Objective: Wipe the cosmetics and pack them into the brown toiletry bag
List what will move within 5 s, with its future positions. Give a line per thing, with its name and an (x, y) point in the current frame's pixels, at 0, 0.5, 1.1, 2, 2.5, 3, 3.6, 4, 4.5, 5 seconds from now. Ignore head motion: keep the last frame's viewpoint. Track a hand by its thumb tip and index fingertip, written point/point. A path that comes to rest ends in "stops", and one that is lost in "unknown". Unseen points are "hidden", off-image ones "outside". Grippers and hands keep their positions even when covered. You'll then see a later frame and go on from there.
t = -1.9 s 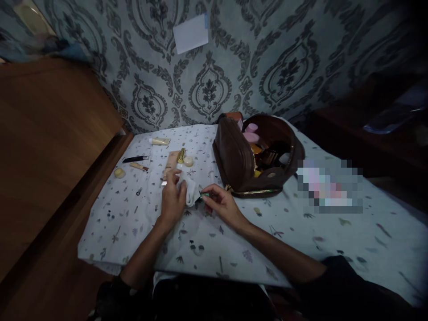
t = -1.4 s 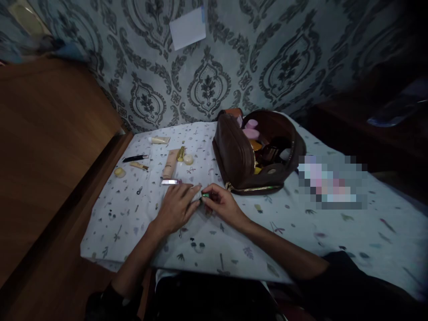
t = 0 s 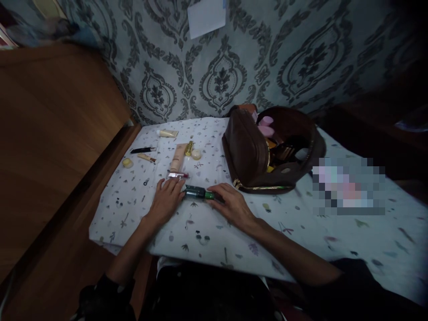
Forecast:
green cosmetic bottle: (199, 193) (198, 190) (198, 189) outside (316, 99) (304, 101) hidden hidden hidden hidden
white wipe: (183, 188) (203, 194) (178, 180) hidden hidden hidden hidden hidden hidden hidden
left hand: (182, 191)/(185, 181) (202, 199)/(206, 185) (179, 185)/(180, 173) (252, 160)/(278, 149) (257, 157)/(273, 150) (255, 157)/(273, 150) (254, 158)/(273, 151) stops
right hand: (208, 199)/(206, 192) (209, 196)/(208, 194) (210, 198)/(208, 194) outside (339, 72)/(328, 80) (331, 70)/(322, 82) (263, 118)/(263, 119) (263, 129)/(257, 129) (263, 133)/(261, 132) (262, 130)/(261, 133)

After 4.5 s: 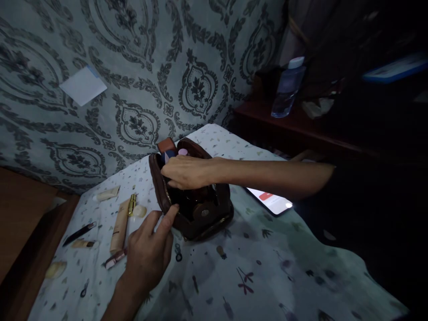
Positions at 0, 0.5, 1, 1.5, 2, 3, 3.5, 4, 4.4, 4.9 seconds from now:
left hand: (163, 224)/(176, 206) (164, 225)/(178, 204) (163, 225)/(178, 203) (164, 225)/(178, 202) (164, 226)/(179, 202) (161, 214)/(174, 187) stops
right hand: (170, 182)/(171, 179) (168, 180)/(173, 178) (170, 186)/(174, 181) (170, 183)/(170, 182) (177, 188)/(175, 184) (175, 157)/(164, 160) unknown

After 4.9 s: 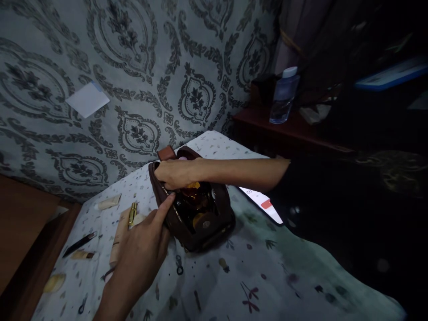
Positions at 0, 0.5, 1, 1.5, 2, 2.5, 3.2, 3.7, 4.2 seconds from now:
white wipe: hidden hidden hidden hidden hidden (106, 270) hidden hidden (92, 284)
black tube with silver cap: (79, 244) (79, 244) (79, 244) (79, 244) (79, 244) (79, 244) hidden hidden (133, 279)
left hand: (161, 223)/(173, 194) (162, 223)/(168, 193) (161, 222)/(160, 198) (161, 223)/(159, 198) (143, 245)/(142, 222) (98, 270)/(105, 255) (86, 243)/(94, 236) unknown
right hand: (169, 183)/(167, 185) (171, 187)/(174, 188) (174, 201)/(165, 190) (168, 204)/(165, 193) (175, 190)/(162, 182) (134, 305)/(130, 313) (145, 291)/(138, 291) (140, 289)/(137, 271) (132, 309)/(133, 289)

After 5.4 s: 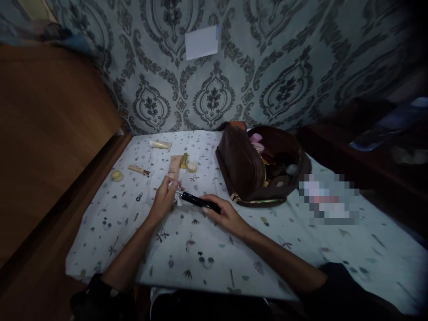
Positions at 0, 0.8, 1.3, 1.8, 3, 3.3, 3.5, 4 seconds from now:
white wipe: (177, 196) (176, 192) (175, 189) (181, 202) (184, 217) (184, 221) (179, 221) (196, 213)
black tube with silver cap: (198, 202) (197, 207) (197, 195) (195, 208) (188, 212) (185, 214) (184, 214) (166, 213)
left hand: (177, 180)/(178, 185) (186, 191)/(185, 199) (168, 176)/(174, 176) (184, 183)/(185, 189) (185, 216)/(186, 214) (189, 227)/(187, 206) (178, 227)/(182, 210) (191, 219)/(196, 217)
right hand: (202, 208)/(198, 200) (201, 212)/(194, 203) (206, 199)/(198, 199) (198, 210)/(192, 212) (199, 215)/(196, 208) (197, 220)/(195, 216) (197, 219)/(193, 213) (198, 219)/(198, 220)

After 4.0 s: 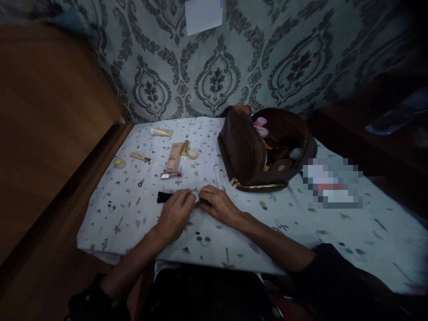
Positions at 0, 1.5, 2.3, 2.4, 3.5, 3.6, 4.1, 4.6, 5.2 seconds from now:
white wipe: (195, 197) (194, 200) (160, 195) (160, 195) (168, 200) (169, 201) (157, 204) (196, 203) (162, 207)
black tube with silver cap: (167, 197) (166, 196) (177, 199) (177, 199) (182, 202) (180, 202) (177, 203) (163, 206) (178, 206)
left hand: (190, 203)/(195, 200) (188, 204)/(195, 197) (160, 195)/(163, 191) (159, 195)/(163, 191) (174, 203)/(178, 196) (167, 206)/(170, 197) (155, 209)/(157, 199) (192, 208)/(197, 200) (161, 212)/(164, 205)

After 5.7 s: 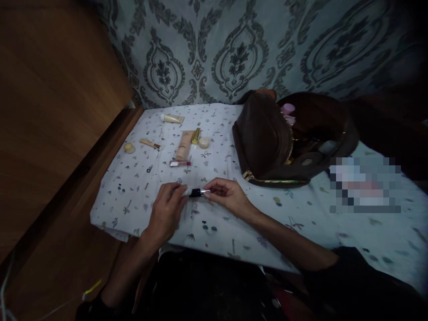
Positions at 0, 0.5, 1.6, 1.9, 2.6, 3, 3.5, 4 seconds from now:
white wipe: (187, 192) (183, 192) (190, 196) (170, 204) (180, 201) (170, 198) (161, 167) (194, 171)
black tube with silver cap: (194, 193) (191, 193) (196, 196) (189, 198) (192, 197) (191, 192) (189, 180) (202, 161)
left hand: (185, 195)/(189, 186) (182, 196)/(184, 188) (189, 200)/(191, 191) (170, 206)/(173, 197) (188, 206)/(188, 192) (177, 203)/(177, 187) (170, 162)/(165, 160) (207, 164)/(195, 158)
right hand: (203, 195)/(204, 191) (202, 196)/(205, 194) (204, 196)/(204, 191) (205, 196)/(202, 186) (206, 195)/(205, 189) (210, 186)/(209, 182) (205, 196)/(209, 193) (209, 187)/(217, 185)

